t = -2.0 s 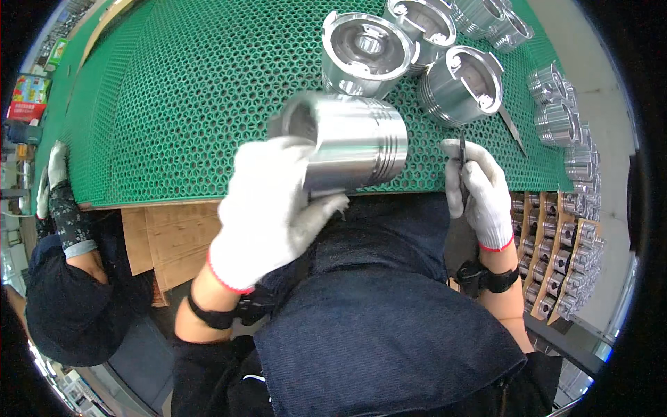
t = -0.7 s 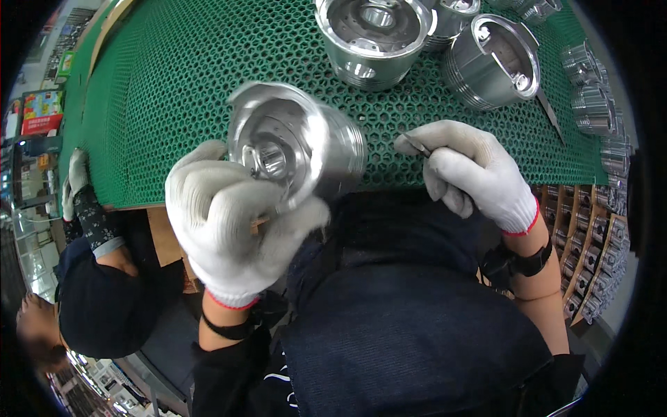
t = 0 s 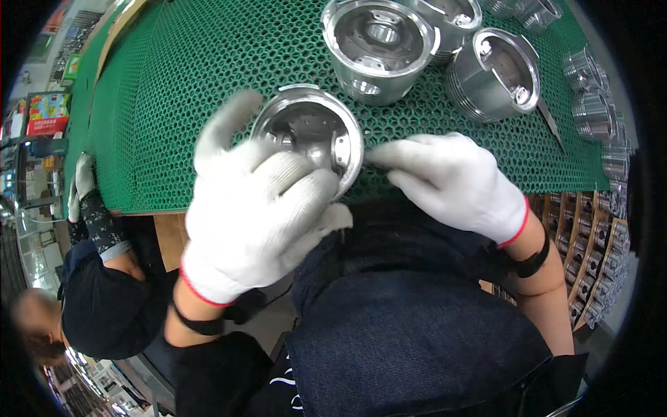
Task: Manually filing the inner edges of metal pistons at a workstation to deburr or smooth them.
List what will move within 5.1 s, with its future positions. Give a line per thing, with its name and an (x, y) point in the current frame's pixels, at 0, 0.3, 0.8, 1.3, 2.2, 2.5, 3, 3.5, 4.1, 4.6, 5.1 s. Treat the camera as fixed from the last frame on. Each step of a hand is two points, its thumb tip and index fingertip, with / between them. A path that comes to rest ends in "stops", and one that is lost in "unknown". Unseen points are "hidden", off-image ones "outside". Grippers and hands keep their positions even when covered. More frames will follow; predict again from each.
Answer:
silver metal piston: (308, 142) (325, 151) (312, 150) (312, 150) (317, 152) (336, 143) (330, 149) (328, 157) (328, 152) (320, 157) (326, 157)
long flat metal file: (545, 113) (545, 113) (545, 113) (528, 111) (299, 193) (449, 81) (321, 124) (551, 95) (471, 115) (429, 185) (388, 159)
small metal deburring blade: (437, 144) (444, 135) (467, 151) hidden hidden hidden (424, 231) hidden hidden (511, 291) hidden
left hand: (337, 223)/(322, 183) (294, 205)/(289, 177) (260, 209)/(261, 153) (244, 237)/(215, 183) (344, 214)/(316, 170) (324, 204)/(309, 157) (360, 195)/(270, 104) (248, 277)/(269, 148) (296, 201)/(284, 131) (360, 218)/(258, 117) (356, 208)/(272, 108)
right hand: (397, 173)/(377, 154) (453, 140)/(427, 131) (482, 157)/(457, 132) (531, 135)/(536, 107) (393, 242)/(358, 191) (499, 188)/(492, 103) (455, 184)/(403, 158) (557, 147)/(566, 120) (512, 220)/(511, 167) (503, 250)/(484, 226) (491, 228)/(458, 194)

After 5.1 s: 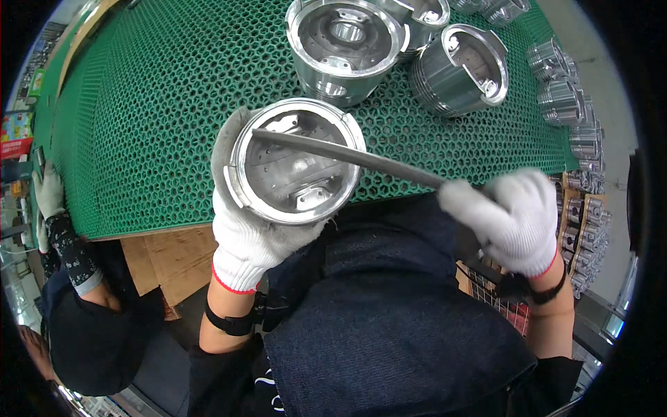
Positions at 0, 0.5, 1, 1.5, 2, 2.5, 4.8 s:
silver metal piston: (296, 161) (300, 159) (246, 137) (89, 88) (89, 88) (89, 88) hidden
silver metal piston: (345, 50) (345, 50) (345, 50) (344, 45) (303, 143) (285, 160) (293, 138)
long flat metal file: (360, 158) (530, 67) (512, 104) stops
small metal deburring blade: hidden hidden hidden (434, 169) (421, 171) (407, 173) (422, 143)
left hand: (328, 211)/(239, 112) (292, 275)/(238, 142) (213, 199)/(225, 169) (270, 61)/(302, 35) (299, 130)/(293, 113) (305, 234)/(265, 205) unknown
right hand: (468, 220)/(433, 189) (539, 133)/(552, 102) (529, 139)/(540, 105) (454, 188)/(429, 145) (398, 145)/(362, 125) (425, 186)/(394, 166) (436, 157)/(408, 134)

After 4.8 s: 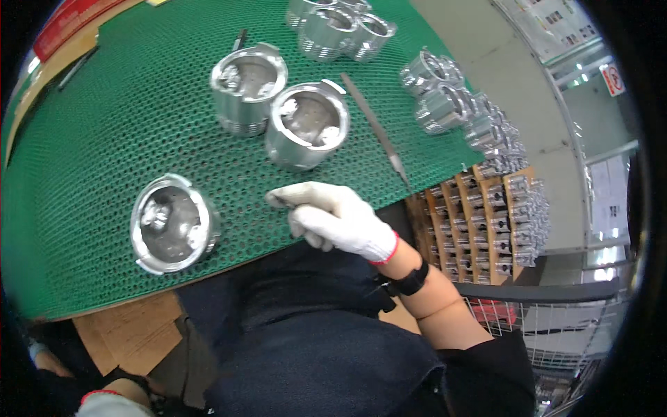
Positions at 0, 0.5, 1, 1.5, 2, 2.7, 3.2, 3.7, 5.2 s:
silver metal piston: (174, 224) (174, 224) (174, 224) (182, 225) (187, 224) (192, 241) (183, 250) (180, 250) (214, 231)
long flat metal file: (375, 127) (375, 127) (375, 127) (375, 127) (373, 144) (272, 270) (337, 95) (391, 106) (162, 205)
small metal deburring blade: (286, 202) (276, 206) (437, 249) (427, 213) (408, 235) (381, 266) hidden hidden (256, 264)
right hand: (298, 211)/(273, 197) (295, 216)/(267, 195) (476, 224)/(489, 209) (418, 192)/(422, 145) (385, 190)/(384, 155) (352, 296)/(317, 273) (378, 172)/(366, 111) (412, 164)/(416, 125) (270, 219)/(207, 199)

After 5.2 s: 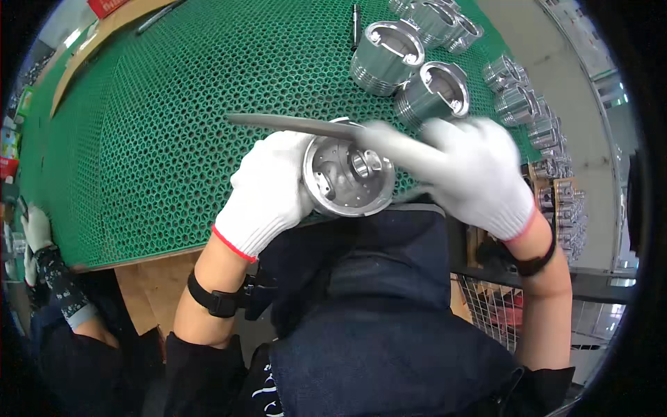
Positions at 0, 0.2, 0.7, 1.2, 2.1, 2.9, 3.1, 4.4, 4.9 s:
silver metal piston: (349, 170) (340, 184) (328, 194) (325, 203) (325, 203) (325, 203) (325, 203) hidden hidden
silver metal piston: (432, 94) (432, 94) (432, 94) (432, 94) (432, 94) (350, 150) (357, 158) (348, 157) (379, 159)
long flat metal file: (323, 128) (303, 75) (333, 49) (464, 75) (454, 105) (459, 112) stops
small metal deburring blade: (411, 195) hidden hidden hidden hidden hidden hidden (397, 192) (542, 212)
left hand: (336, 170)/(330, 141) (326, 188)/(329, 148) (313, 202)/(328, 150) (295, 269)/(296, 203) (213, 93)/(215, 42) (317, 123)/(312, 117) (320, 165)/(321, 153) (365, 215)/(369, 185) (334, 173)/(365, 138)
right hand: (423, 158)/(377, 129) (410, 131)/(372, 94) (429, 129)/(403, 92) (488, 129)/(492, 104) (467, 139)/(471, 115) (399, 149)/(380, 132) (395, 162)/(371, 144) (418, 186)/(394, 179) (585, 306)/(596, 282)

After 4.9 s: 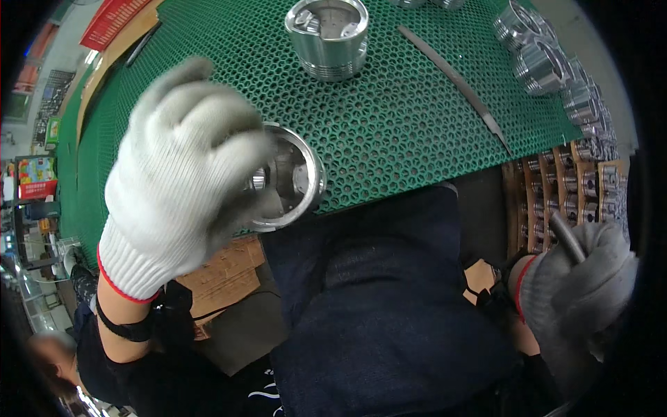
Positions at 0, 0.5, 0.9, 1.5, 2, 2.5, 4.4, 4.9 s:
silver metal piston: (279, 177) (268, 173) (255, 170) (274, 166) (276, 168) (278, 176) (270, 170) (213, 131)
long flat metal file: (456, 81) (456, 81) (452, 67) (449, 92) (348, 131) (288, 107) (442, 66) (442, 66)
small metal deburring blade: (568, 240) (573, 197) hidden hidden hidden hidden hidden (447, 113)
left hand: (251, 191)/(271, 149) (214, 169)/(244, 115) (234, 310)/(239, 214) (298, 228)/(285, 202) (307, 229)/(290, 212) (293, 243)/(285, 217) (275, 285)/(242, 186) (219, 189)/(198, 154)

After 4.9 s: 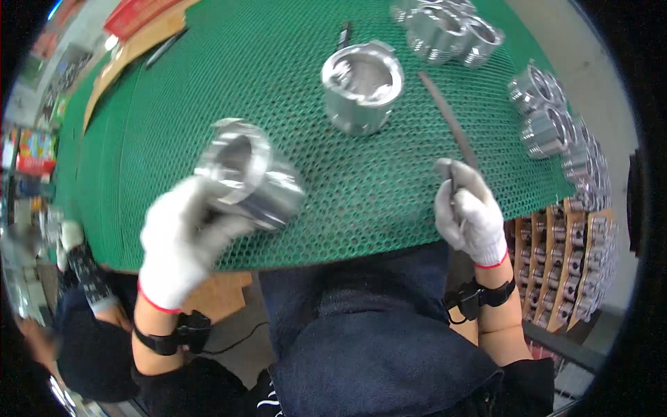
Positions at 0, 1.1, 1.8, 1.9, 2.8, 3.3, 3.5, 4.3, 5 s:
silver metal piston: (250, 175) (148, 140) (148, 140) (148, 140) hidden hidden hidden hidden hidden
silver metal piston: (362, 88) (289, 211) (285, 240) (283, 226) (341, 207) (340, 231) (321, 221) (324, 220) (311, 222)
long flat metal file: (452, 125) (452, 125) (452, 125) (452, 125) (452, 125) (452, 125) (452, 125) (436, 209) (315, 80)
small metal deburring blade: (452, 181) hidden (398, 229) (390, 232) (434, 183) (450, 186) (451, 185) hidden hidden
left hand: (243, 224)/(228, 189) (262, 179)/(260, 171) (296, 293)/(262, 273) (319, 285)/(295, 270) (299, 244)/(322, 230) (346, 183)/(386, 143) (274, 186)/(312, 145) (274, 223)/(297, 189) (331, 249)/(260, 176)
right hand: (458, 192)/(432, 165) (370, 200)/(338, 179) (408, 238)/(385, 224) (403, 243)/(378, 228) (440, 193)/(420, 178) (453, 192)/(431, 174) (453, 193)/(439, 170) (461, 263)/(467, 223) (392, 150)/(347, 115)

